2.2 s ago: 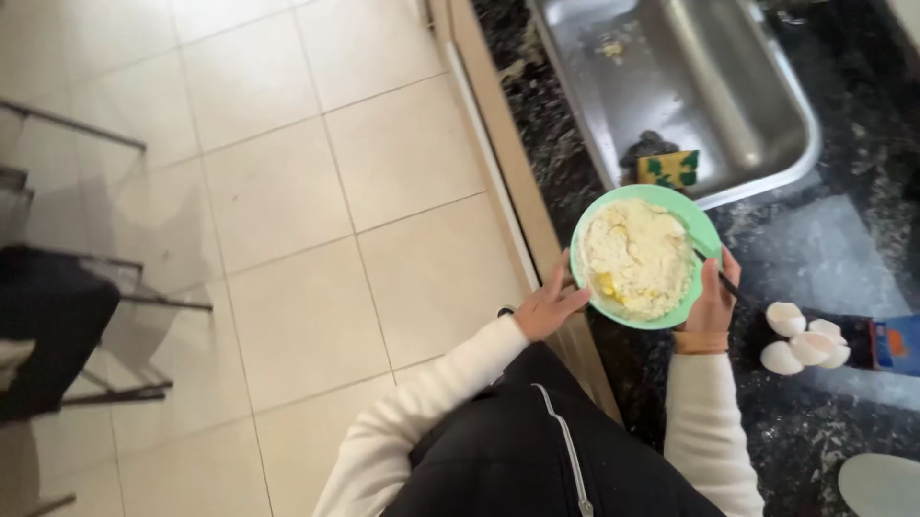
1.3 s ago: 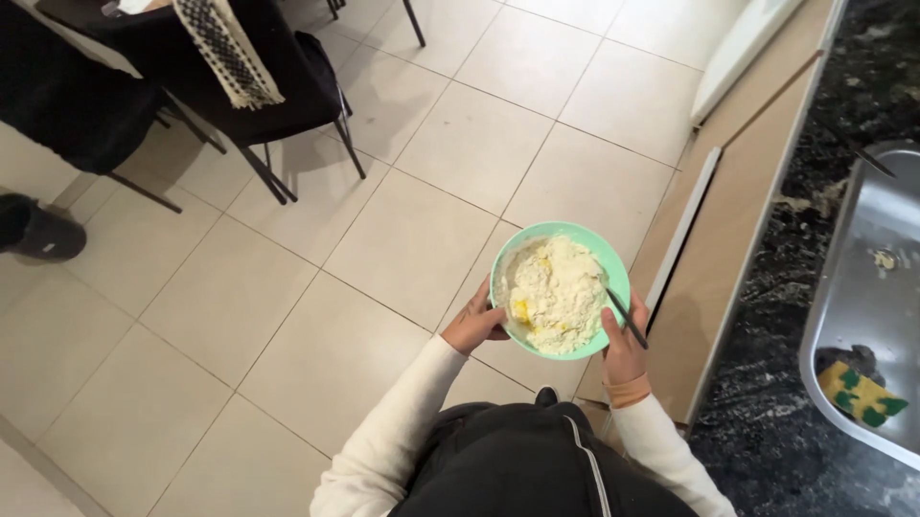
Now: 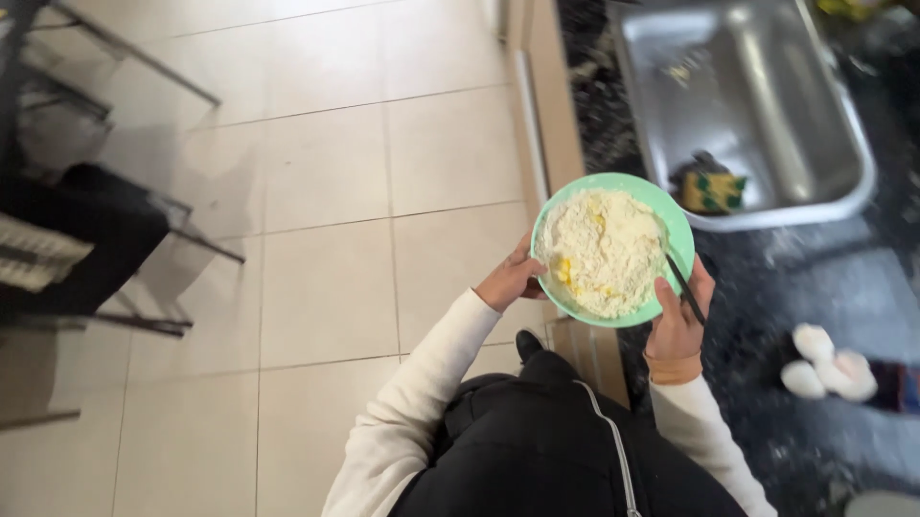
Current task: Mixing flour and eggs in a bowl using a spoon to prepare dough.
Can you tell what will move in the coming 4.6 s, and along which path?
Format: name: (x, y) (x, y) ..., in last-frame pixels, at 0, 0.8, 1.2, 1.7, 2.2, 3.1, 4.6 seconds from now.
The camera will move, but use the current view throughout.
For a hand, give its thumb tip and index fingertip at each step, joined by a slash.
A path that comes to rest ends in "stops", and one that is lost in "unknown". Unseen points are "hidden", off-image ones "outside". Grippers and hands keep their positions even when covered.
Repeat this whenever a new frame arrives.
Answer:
green mixing bowl: (612, 250) (693, 311) (695, 304) (694, 312) (699, 321) (706, 333) (707, 329)
black-handled spoon: (677, 274) (758, 361) (773, 343) (745, 328) (748, 313) (724, 316) (728, 350)
left hand: (540, 270)/(541, 223) (634, 287)/(649, 253) (646, 268)/(652, 244) (649, 265)/(665, 243) (659, 268)/(676, 249) (668, 276)/(686, 258) (667, 271)/(685, 252)
right hand: (662, 282)/(684, 251) (772, 372)/(790, 360) (785, 357)/(798, 350) (753, 336)/(763, 337) (761, 319)/(768, 318) (741, 333)/(748, 331) (750, 349)/(754, 356)

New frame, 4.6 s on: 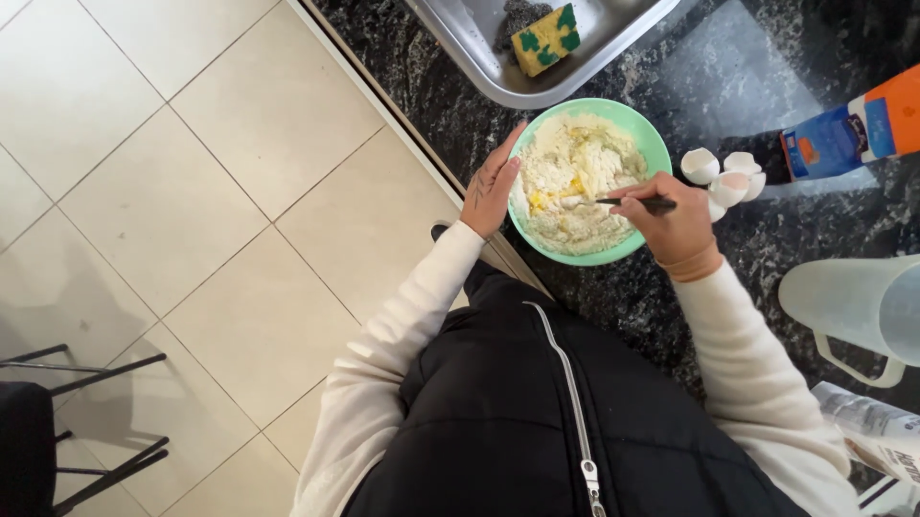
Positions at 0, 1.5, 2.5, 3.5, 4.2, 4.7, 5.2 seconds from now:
green mixing bowl: (589, 182) (582, 174) (570, 166) (570, 166) (619, 162) (621, 171) (623, 177)
black-handled spoon: (612, 201) (614, 187) (631, 187) (631, 187) (661, 180) (735, 183) (682, 187)
left hand: (515, 160)/(523, 126) (517, 160)/(521, 126) (637, 263)/(643, 219) (781, 353)/(822, 335) (588, 153)/(589, 122) (587, 251)/(585, 139) (598, 257)/(581, 164)
right hand: (625, 199)/(632, 203) (657, 162)/(668, 163) (874, 289)/(860, 279) outside (682, 190)/(705, 177) (753, 205)/(764, 192) (691, 199)/(696, 187)

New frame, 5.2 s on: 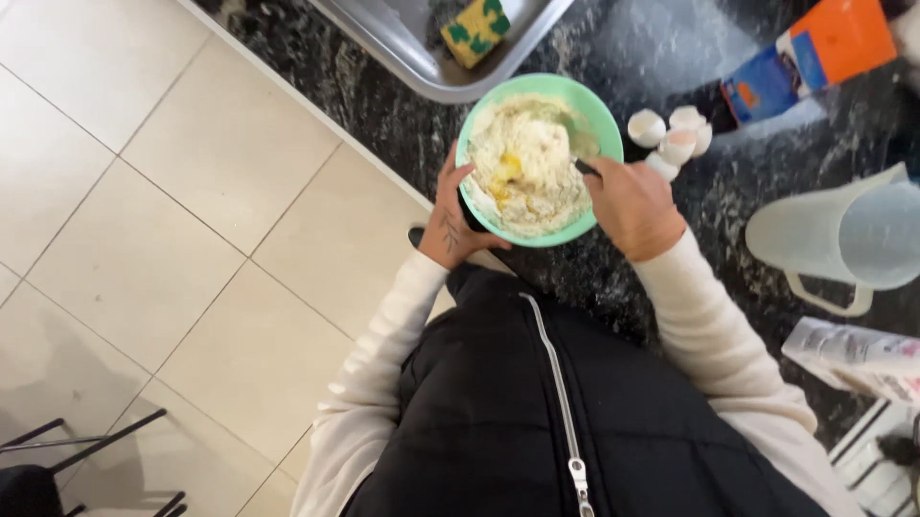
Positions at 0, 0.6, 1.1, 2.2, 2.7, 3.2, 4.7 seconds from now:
black-handled spoon: (581, 165) (541, 187) (529, 192) (559, 186) (531, 168) (528, 151) (554, 186)
left hand: (512, 248)/(471, 162) (496, 242)/(454, 157) (507, 251)/(460, 172) (503, 241)/(460, 188) (503, 242)/(462, 191) stops
right hand: (585, 178)/(589, 165) (564, 200)/(550, 182) (568, 214)/(532, 195) (585, 198)/(569, 178) (543, 183)/(537, 166) (537, 155)/(526, 137) (581, 197)/(566, 179)

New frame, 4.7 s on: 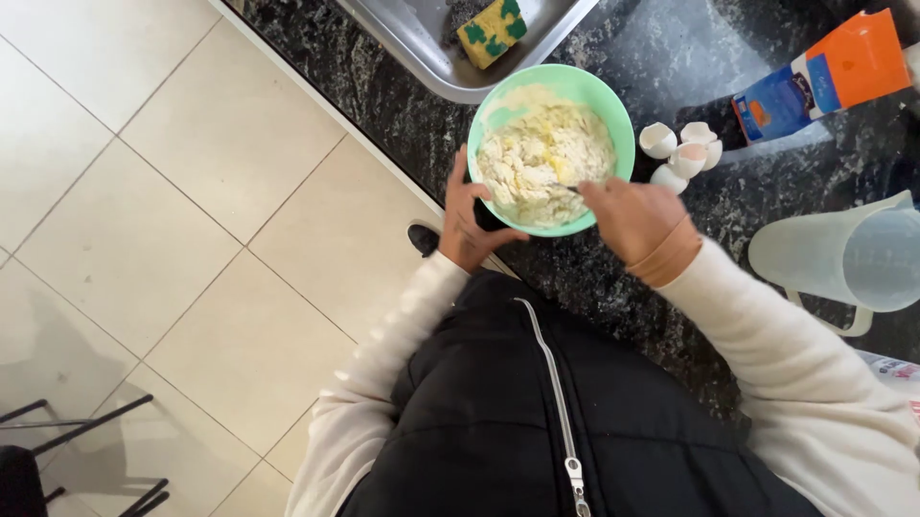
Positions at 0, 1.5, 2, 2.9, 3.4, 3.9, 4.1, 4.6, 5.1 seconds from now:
black-handled spoon: (574, 190) (552, 187) (593, 183) (559, 178) (619, 137) (627, 150) (611, 176) (603, 182) (558, 190)
left hand: (527, 237)/(487, 190) (505, 223)/(489, 181) (503, 221)/(486, 184) (504, 219)/(483, 189) (529, 224)/(502, 201) (490, 207)/(468, 159) (497, 209)/(469, 175) (517, 220)/(484, 189) (504, 222)/(484, 170)
right hand: (601, 203)/(588, 184) (563, 209)/(564, 189) (607, 199)/(600, 183) (568, 184)/(568, 177) (627, 158)/(629, 145) (648, 176)/(643, 151) (629, 193)/(624, 175) (604, 191)/(609, 185) (568, 209)/(567, 190)

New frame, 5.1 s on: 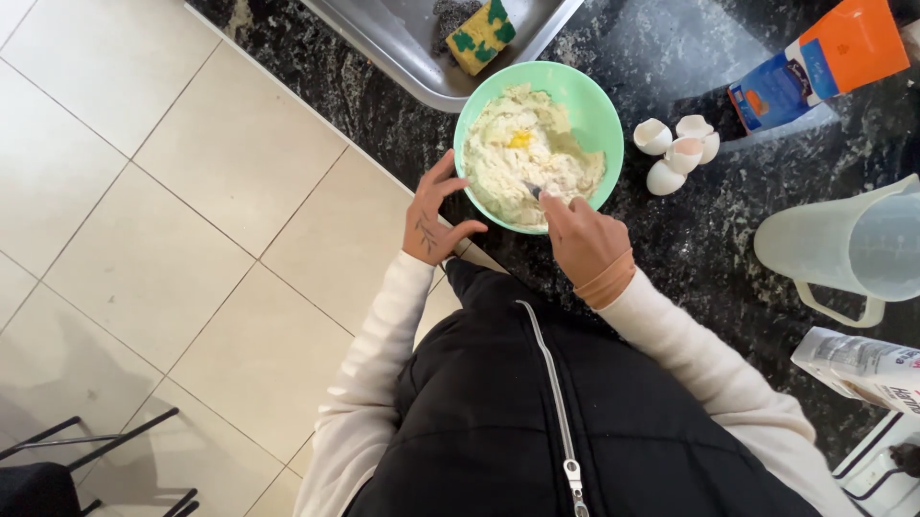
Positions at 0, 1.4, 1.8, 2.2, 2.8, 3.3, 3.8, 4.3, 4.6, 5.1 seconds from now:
black-handled spoon: (538, 192) (565, 179) (524, 196) (554, 184) (530, 179) (559, 148) (581, 169) (600, 152) (593, 172) (539, 199)
left hand: (489, 228)/(465, 179) (520, 236)/(474, 197) (488, 218)/(452, 151) (490, 221)/(450, 168) (489, 220)/(451, 168) (490, 220)/(450, 169) (499, 218)/(456, 175) (492, 225)/(463, 188) (497, 225)/(465, 189) (496, 228)/(457, 186)
right hand: (549, 210)/(546, 192) (568, 190)/(573, 180) (539, 214)/(532, 193) (566, 201)/(565, 191) (538, 192)/(537, 183) (563, 154)/(567, 143) (584, 182)/(586, 173) (606, 167)/(611, 156) (593, 178)/(601, 174) (542, 215)/(555, 221)

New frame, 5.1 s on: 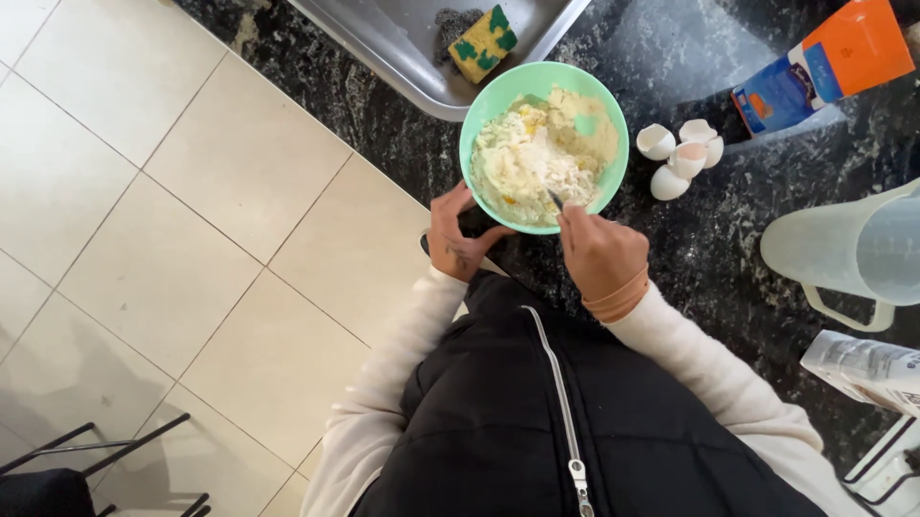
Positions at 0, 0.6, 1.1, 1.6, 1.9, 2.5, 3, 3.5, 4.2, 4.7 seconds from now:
green mixing bowl: (543, 146) (544, 149) (543, 143) (540, 141) (547, 145) (561, 146) (555, 146) (563, 145) (568, 143) (568, 137)
black-handled spoon: (556, 201) (592, 198) (565, 202) (605, 164) (614, 172) (558, 185) (582, 192) (635, 161) (618, 178) (590, 170)
left hand: (511, 230)/(473, 189) (503, 221)/(473, 196) (548, 230)/(514, 218) (493, 215)/(467, 163) (504, 222)/(475, 184) (522, 223)/(497, 188) (505, 215)/(479, 172) (553, 235)/(522, 217) (530, 218)/(496, 177) (529, 215)/(499, 172)
right hand: (560, 217)/(573, 223) (602, 215)/(610, 213) (576, 214)/(579, 202) (614, 179)/(614, 169) (620, 181)/(627, 183) (564, 203)/(572, 195) (610, 212)/(591, 188) (645, 184)/(646, 165) (629, 183)/(631, 179) (591, 183)/(596, 168)

